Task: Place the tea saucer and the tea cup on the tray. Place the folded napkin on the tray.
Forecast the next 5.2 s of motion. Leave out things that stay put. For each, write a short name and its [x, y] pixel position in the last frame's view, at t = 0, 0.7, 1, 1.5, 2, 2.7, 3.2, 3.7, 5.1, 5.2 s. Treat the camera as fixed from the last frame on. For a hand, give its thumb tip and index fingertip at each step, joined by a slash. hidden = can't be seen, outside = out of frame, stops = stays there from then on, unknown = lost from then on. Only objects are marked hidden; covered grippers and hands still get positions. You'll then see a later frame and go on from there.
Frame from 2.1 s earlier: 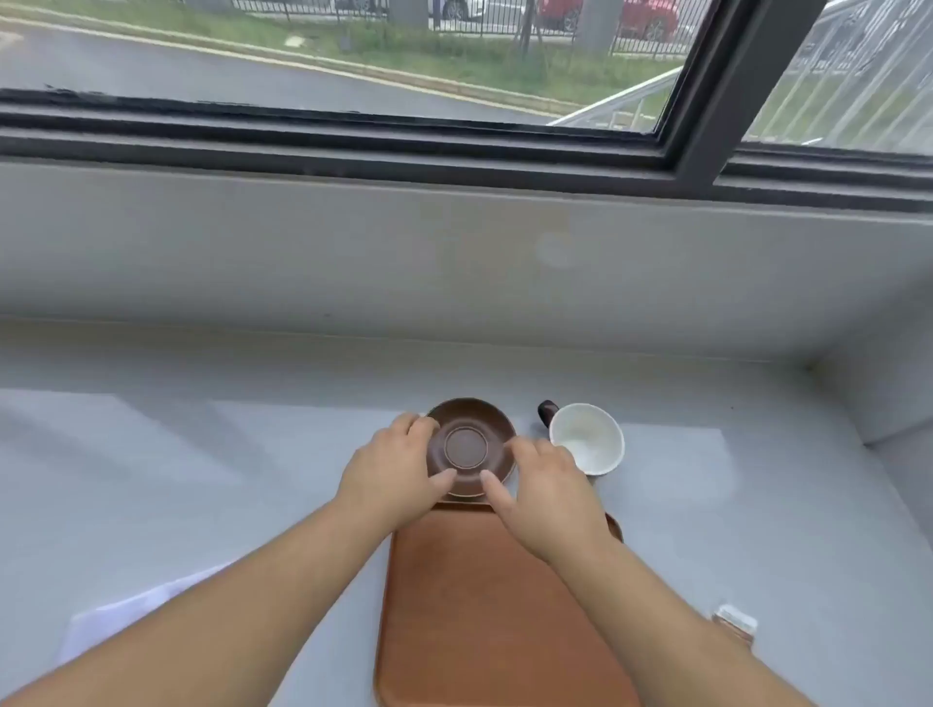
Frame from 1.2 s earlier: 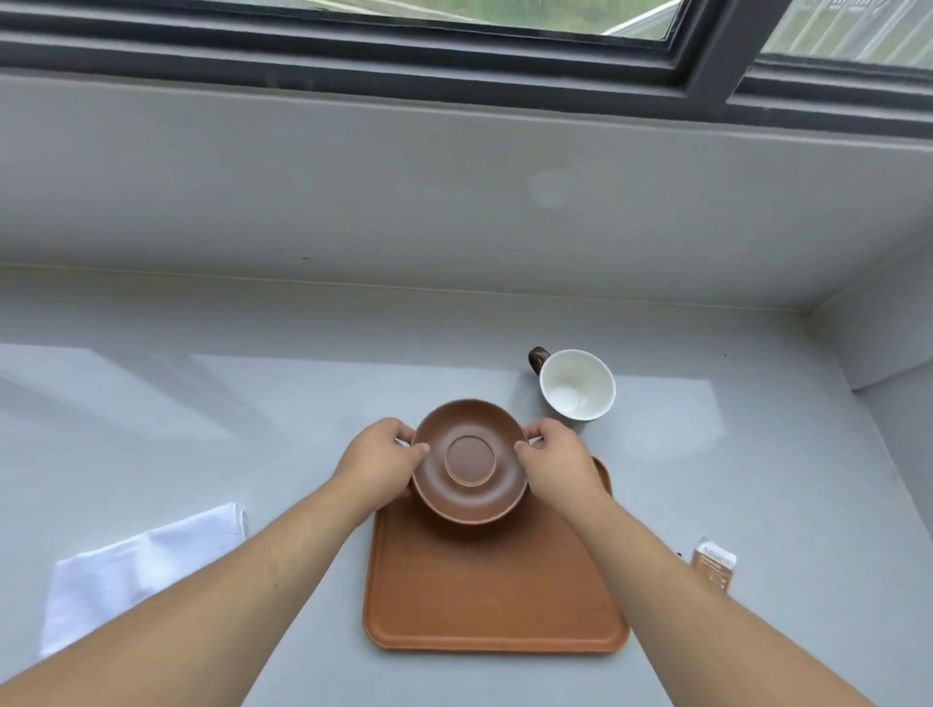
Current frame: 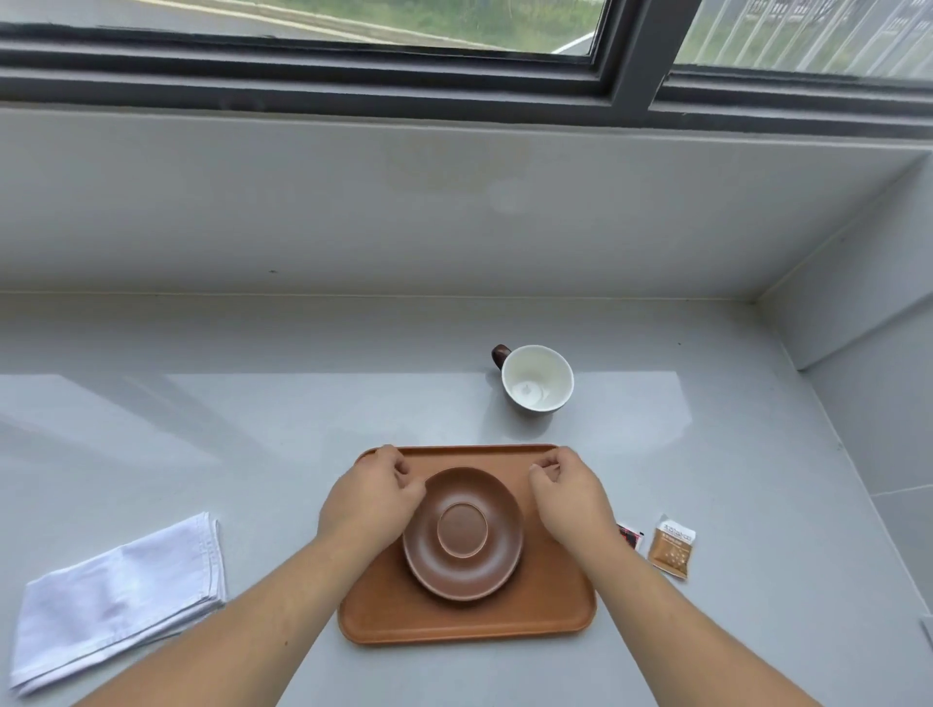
brown and white tea cup: [536, 379] [529, 384] [499, 418] [463, 525] stops
white cloth napkin: [120, 599] [120, 599] [120, 599] [120, 599] [120, 599] [120, 599] [120, 599] [119, 590] [71, 532] [66, 532]
left hand: [415, 477]/[405, 477] [483, 369]/[489, 341] [452, 395]/[461, 396] [409, 500]/[409, 517] [407, 515]/[407, 532] [398, 509]/[392, 522] [186, 577]/[184, 556] [117, 629]/[142, 589] [1, 434]/[9, 461] outside/[6, 456]
right hand: [538, 470]/[536, 467] [562, 399]/[553, 395] [536, 429]/[526, 428] [502, 516]/[497, 514] [496, 523]/[490, 522] [481, 496]/[482, 475] [223, 554]/[221, 549] [161, 626]/[161, 597] [25, 440]/[31, 443] [16, 432]/[23, 435]

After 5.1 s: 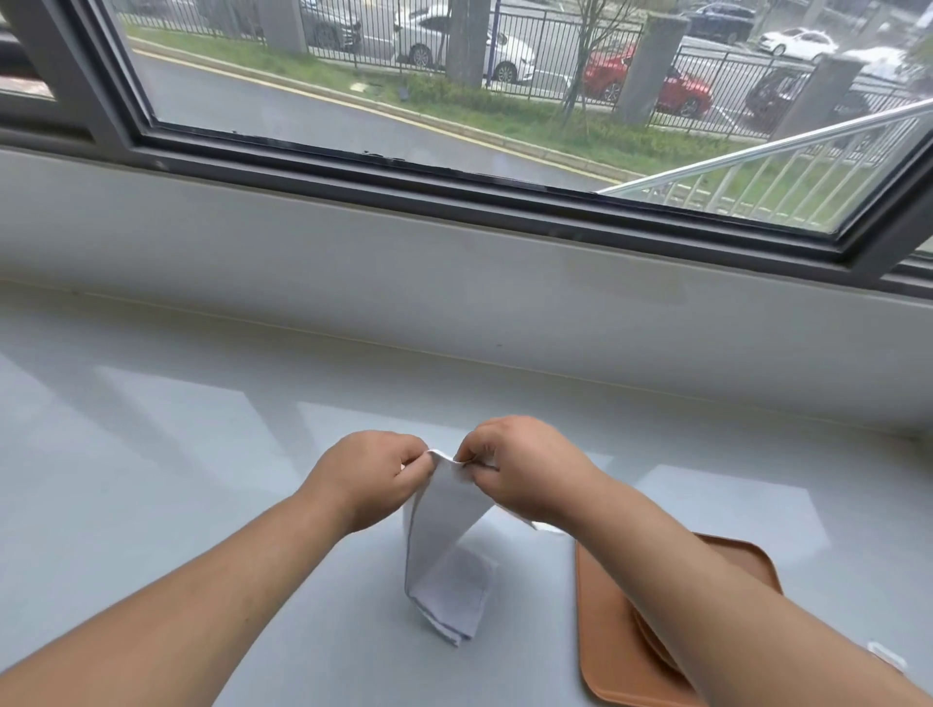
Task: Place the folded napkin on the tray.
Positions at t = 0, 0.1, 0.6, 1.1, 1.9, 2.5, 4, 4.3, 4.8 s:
white cloth napkin: [446, 539] [450, 539] [450, 460] [438, 470] [493, 379] [437, 616] [427, 549] stops
left hand: [421, 452]/[403, 473] [427, 448]/[410, 469] [384, 433]/[389, 435] [311, 398]/[317, 409] [283, 309]/[296, 302] outside [317, 477]/[304, 493] [317, 469]/[299, 487] [317, 485]/[301, 471]
right hand: [461, 462]/[454, 465] [464, 456]/[455, 458] [506, 417]/[487, 419] [557, 356]/[541, 354] [715, 361]/[705, 355] outside [548, 480]/[552, 494] [548, 478]/[556, 491] [547, 490]/[553, 485]

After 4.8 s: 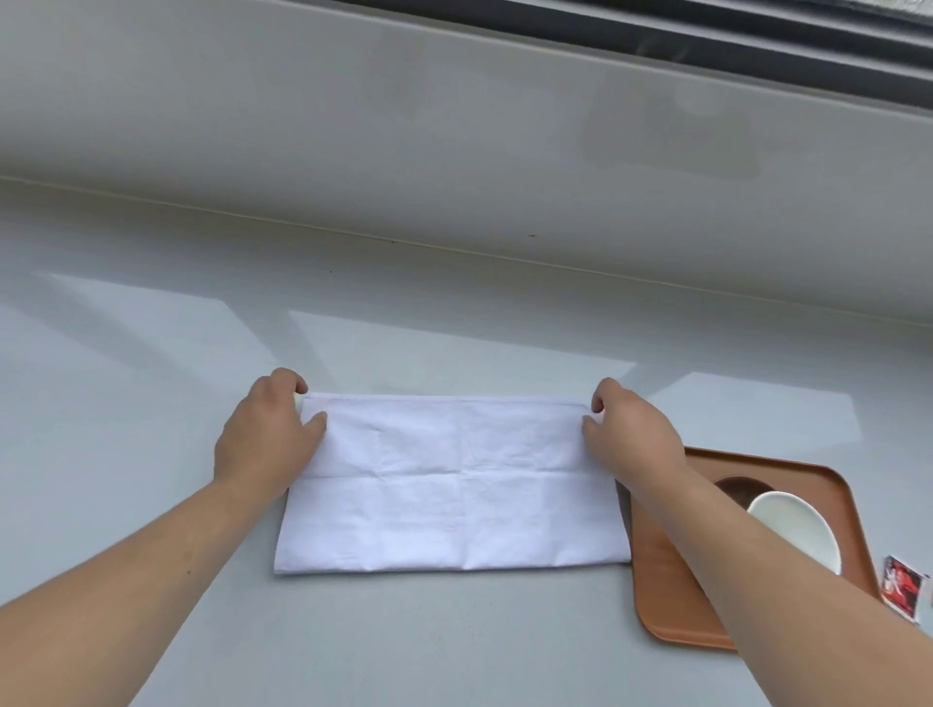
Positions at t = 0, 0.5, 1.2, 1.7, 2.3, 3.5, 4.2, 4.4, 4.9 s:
white cloth napkin: [456, 481] [461, 504] [459, 484] [456, 455] [454, 444] [426, 600] [439, 583] [436, 541] [434, 509]
left hand: [318, 416]/[296, 400] [343, 619]/[332, 541] [279, 561]/[310, 530] [309, 418]/[293, 436] [319, 405]/[298, 396] outside [427, 631]/[431, 613] [411, 534]/[408, 534] [410, 465]/[388, 476]
right hand: [598, 416]/[605, 410] [625, 596]/[614, 569] [638, 534]/[636, 539] [618, 437]/[619, 446] [603, 415]/[611, 421] outside [473, 619]/[455, 615] [463, 516]/[466, 516] [473, 456]/[485, 472]

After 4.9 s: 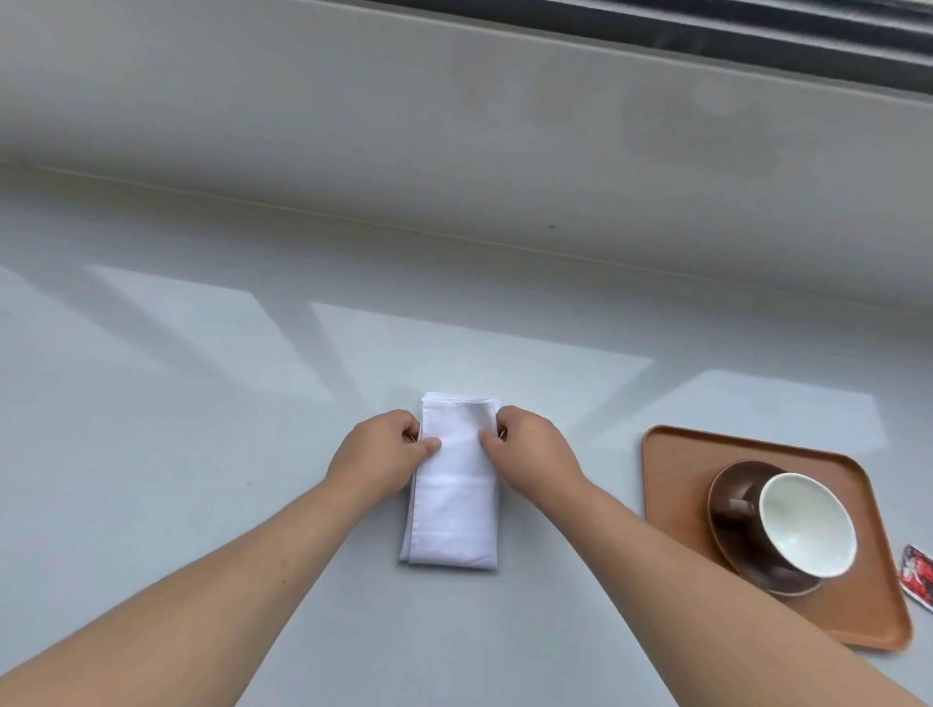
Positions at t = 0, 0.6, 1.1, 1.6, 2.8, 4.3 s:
white cloth napkin: [455, 481] [460, 485] [458, 486] [455, 482] [462, 444] [668, 534]
left hand: [432, 440]/[411, 449] [437, 550]/[430, 514] [426, 560]/[428, 526] [436, 557]/[432, 512] [439, 424]/[431, 407] [655, 531]/[640, 528]
right hand: [493, 432]/[504, 447] [487, 588]/[488, 541] [497, 574]/[494, 550] [488, 530]/[483, 526] [496, 429]/[507, 434] [706, 491]/[695, 496]

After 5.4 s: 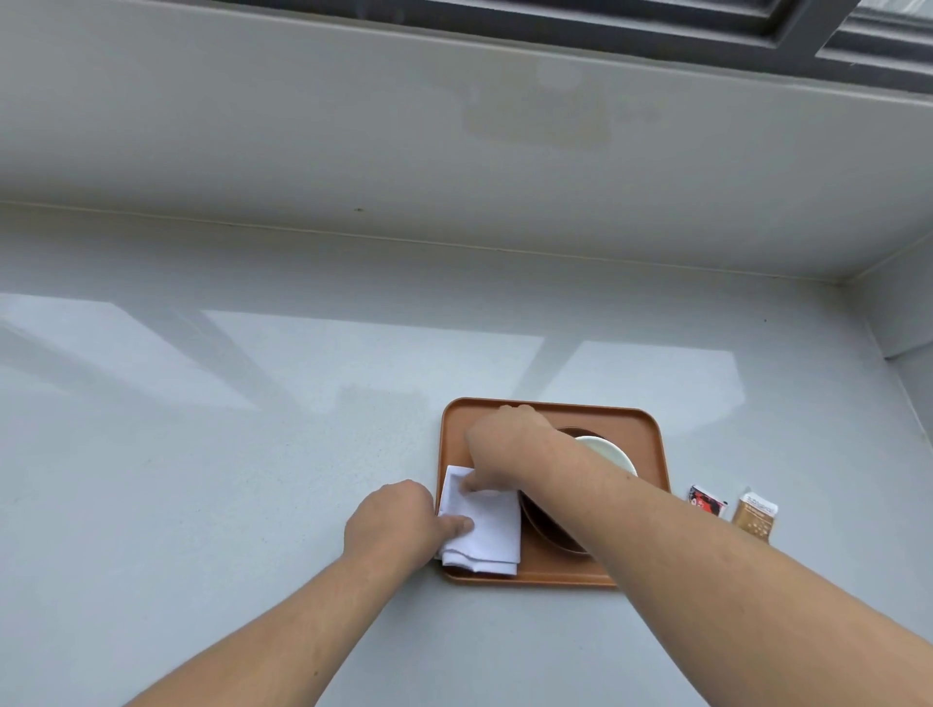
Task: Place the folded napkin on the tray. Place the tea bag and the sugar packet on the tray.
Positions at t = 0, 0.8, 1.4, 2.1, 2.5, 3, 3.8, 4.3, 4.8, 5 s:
left hand: [466, 519]/[419, 532] [458, 547]/[427, 574] [458, 554]/[419, 562] [463, 568]/[421, 561] [462, 570]/[424, 565] [468, 567]/[429, 566] [427, 564]/[418, 573] [545, 440]/[530, 449] [729, 536]/[713, 491] [717, 535]/[707, 488]
right hand: [473, 473]/[497, 465] [452, 473]/[465, 464] [455, 472]/[470, 462] [454, 473]/[471, 465] [459, 471]/[454, 460] [506, 655]/[500, 566] [442, 529]/[443, 469] [583, 448]/[575, 423] [766, 524]/[770, 484] [755, 532]/[771, 495]

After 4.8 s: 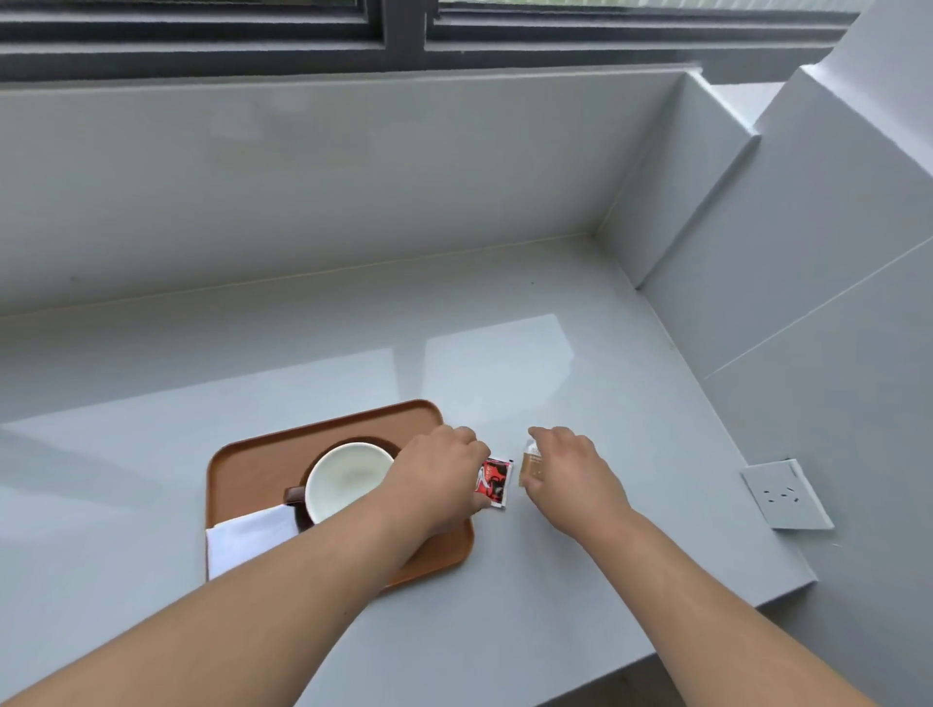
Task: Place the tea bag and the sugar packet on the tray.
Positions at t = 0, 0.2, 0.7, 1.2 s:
red tea bag packet: [493, 481] [497, 482] [471, 440] [391, 417]
brown sugar packet: [531, 465] [534, 464] [510, 427] [420, 411]
left hand: [491, 494]/[480, 455] [498, 494]/[488, 452] [468, 431]/[458, 425] [388, 412]/[375, 400]
right hand: [530, 469]/[534, 430] [533, 478]/[545, 439] [523, 420]/[514, 421] [424, 401]/[426, 397]

